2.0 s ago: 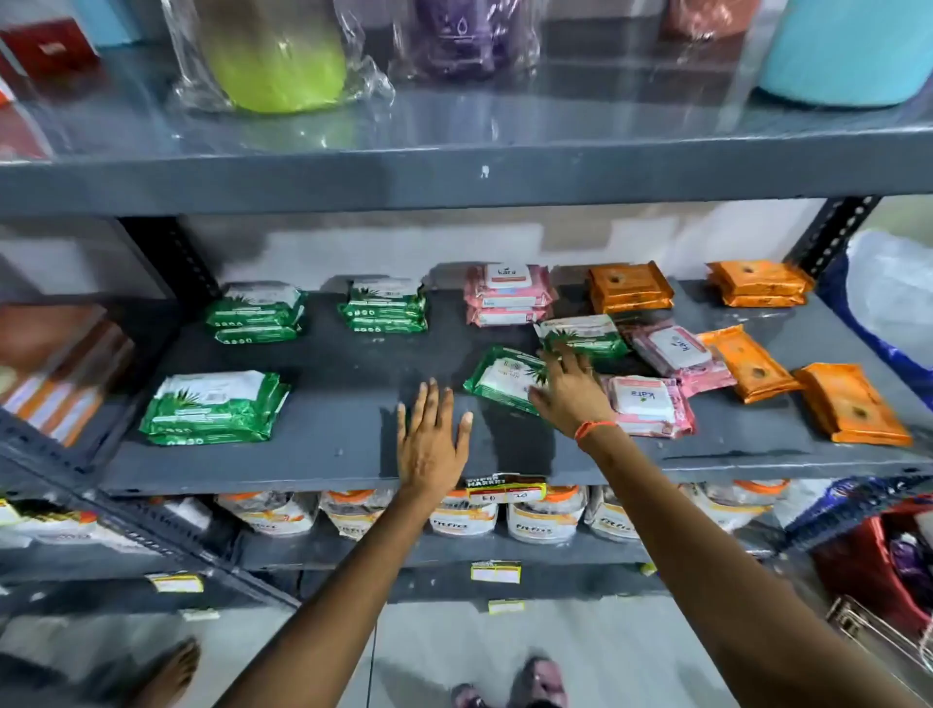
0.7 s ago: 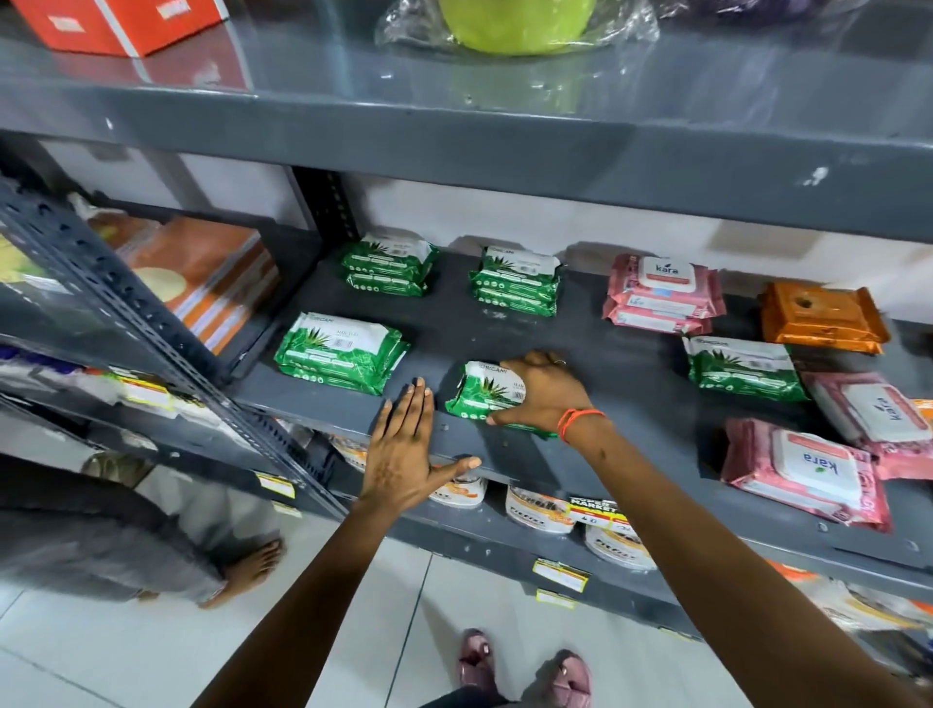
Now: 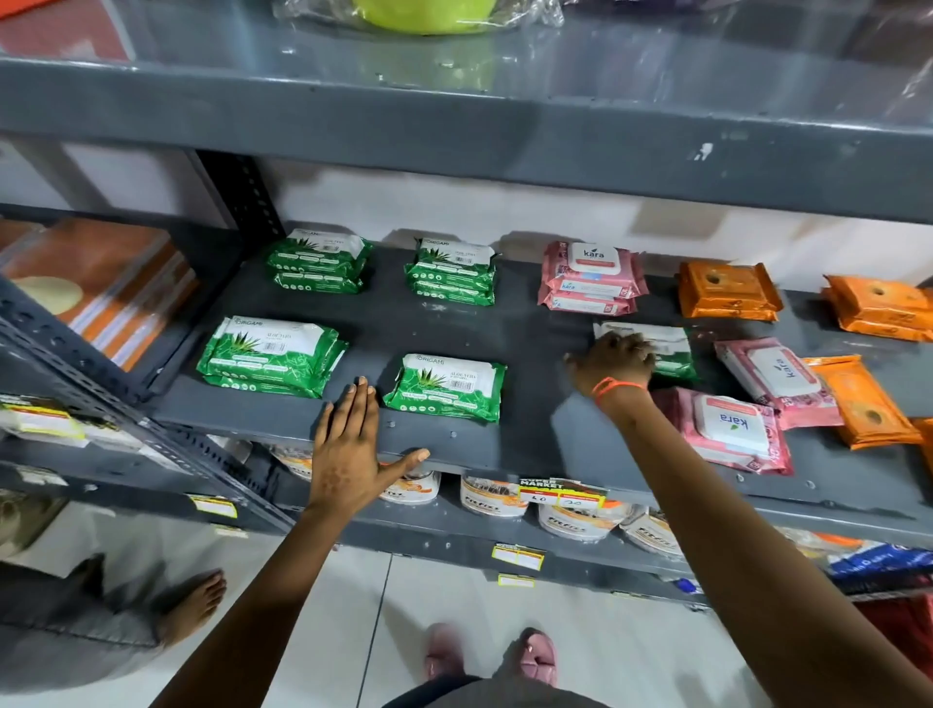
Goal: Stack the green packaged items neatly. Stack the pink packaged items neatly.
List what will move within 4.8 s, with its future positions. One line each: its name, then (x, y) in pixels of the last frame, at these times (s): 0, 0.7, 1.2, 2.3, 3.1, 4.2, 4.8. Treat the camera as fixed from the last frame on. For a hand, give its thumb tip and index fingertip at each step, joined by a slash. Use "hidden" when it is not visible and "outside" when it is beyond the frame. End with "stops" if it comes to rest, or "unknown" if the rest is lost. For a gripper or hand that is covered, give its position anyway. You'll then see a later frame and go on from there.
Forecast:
green wet wipes pack: (446, 387) (446, 387) (446, 387) (430, 398) stops
green wet wipes pack: (647, 350) (576, 364) (437, 372) stops
pink Kara wipes pack: (725, 429) (725, 429) (725, 429) (725, 429) (714, 433) (646, 415) (665, 423)
left hand: (424, 448)/(368, 399) (423, 447)/(367, 397) (423, 446)/(372, 399) (408, 353)/(400, 346) (614, 422)/(565, 402) (574, 460)/(529, 417) (574, 459)/(527, 420)
right hand: (567, 355)/(618, 338) (601, 377)/(588, 329) (431, 400)/(430, 332) (465, 351)/(489, 334) (695, 459)/(695, 379) (608, 429)/(612, 385) (729, 395)/(781, 365)

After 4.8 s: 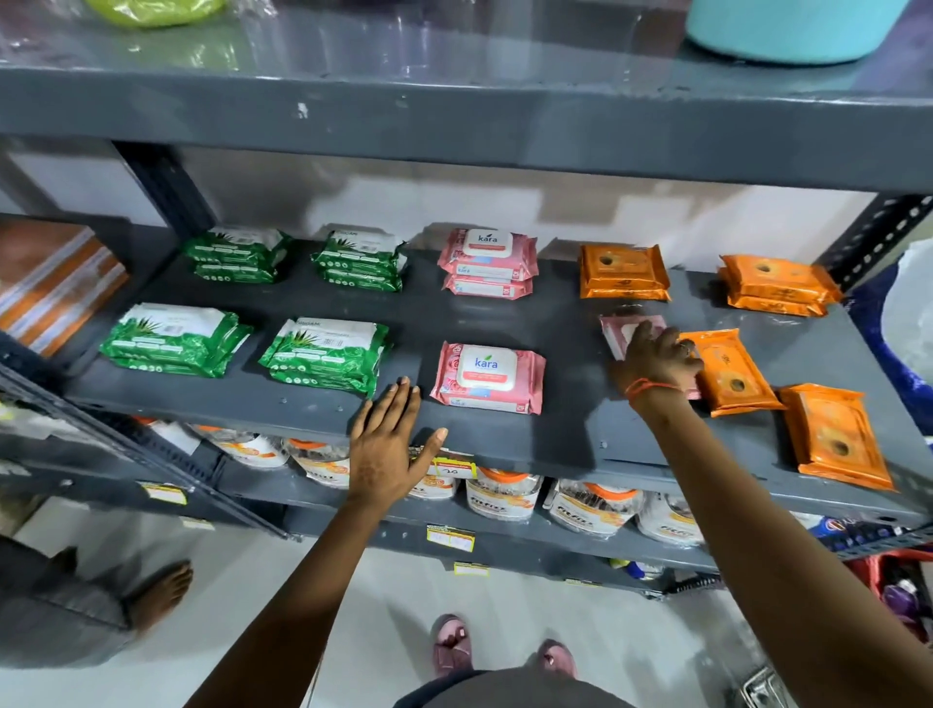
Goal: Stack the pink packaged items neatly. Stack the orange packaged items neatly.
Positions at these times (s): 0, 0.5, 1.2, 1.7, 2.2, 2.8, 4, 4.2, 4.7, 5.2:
pink Kara wipes pack: (488, 377) (488, 377) (488, 377) (488, 397) stops
pink Kara wipes pack: (646, 350) (517, 330) (486, 350) stops
orange wipes pack: (730, 371) (730, 371) (730, 371) (730, 371) (730, 371) (731, 367) (744, 415) stops
orange wipes pack: (835, 435) (835, 435) (835, 435) (835, 435) (835, 435) (835, 435) (835, 435) (813, 428) (672, 368) (667, 387)
left hand: (440, 425)/(412, 393) (443, 423)/(418, 392) (441, 356)/(423, 338) (442, 333)/(446, 338) (446, 330)/(440, 335) (620, 410)/(597, 387) (621, 442)/(574, 405) stops
right hand: (607, 367)/(656, 337) (496, 358)/(528, 328) (497, 330)/(529, 347) (500, 335)/(532, 337) (521, 319)/(535, 336) (700, 387)/(739, 374) (759, 404)/(785, 384) (792, 412)/(814, 383) (646, 379)/(682, 346) (700, 393)/(636, 355)

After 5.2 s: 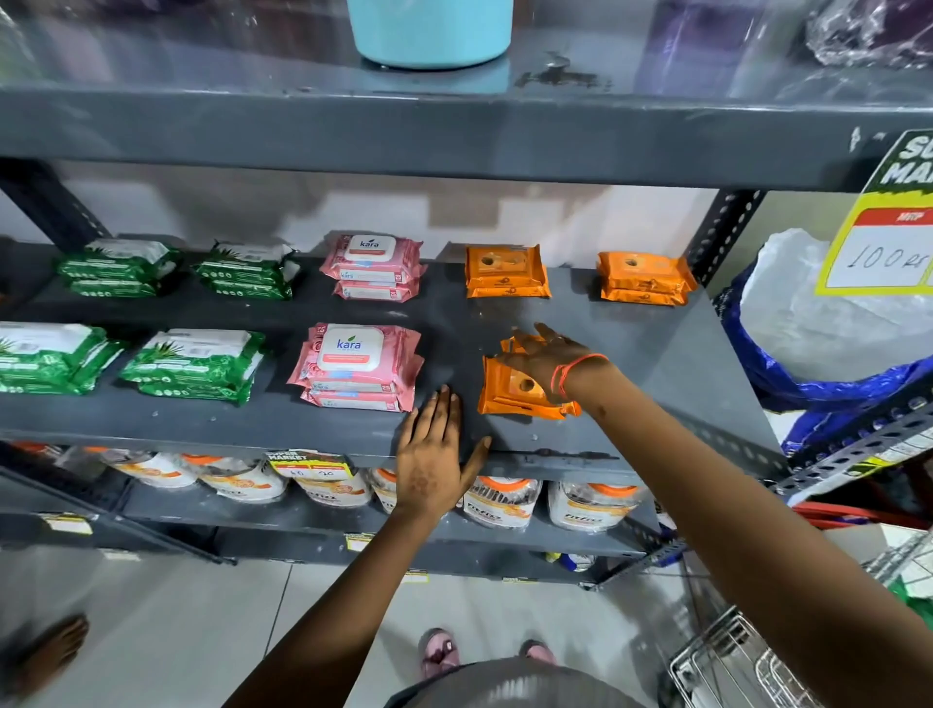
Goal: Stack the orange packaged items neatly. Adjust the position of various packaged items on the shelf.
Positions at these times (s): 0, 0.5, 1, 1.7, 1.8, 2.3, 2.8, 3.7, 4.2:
pink Kara wipes pack: (356, 396) (356, 396) (356, 396) (356, 396) (356, 396) (356, 396) (364, 398) (396, 397) (396, 397)
pink Kara wipes pack: (356, 358) (356, 358) (356, 358) (356, 358) (356, 358) (356, 358) (363, 357) (385, 357) (385, 357)
left hand: (482, 432)/(450, 399) (485, 423)/(455, 398) (489, 367)/(485, 356) (486, 370)/(489, 375) (488, 370)/(492, 377) (469, 355)/(457, 340) (333, 349)/(322, 369) (203, 335)/(175, 333) (154, 351)/(140, 356)
right hand: (553, 381)/(498, 349) (515, 401)/(512, 343) (565, 379)/(561, 363) (574, 383)/(563, 366) (575, 382)/(564, 366) (546, 356)/(550, 329) (385, 356)/(393, 361) (250, 329)/(290, 303) (213, 362)/(245, 369)

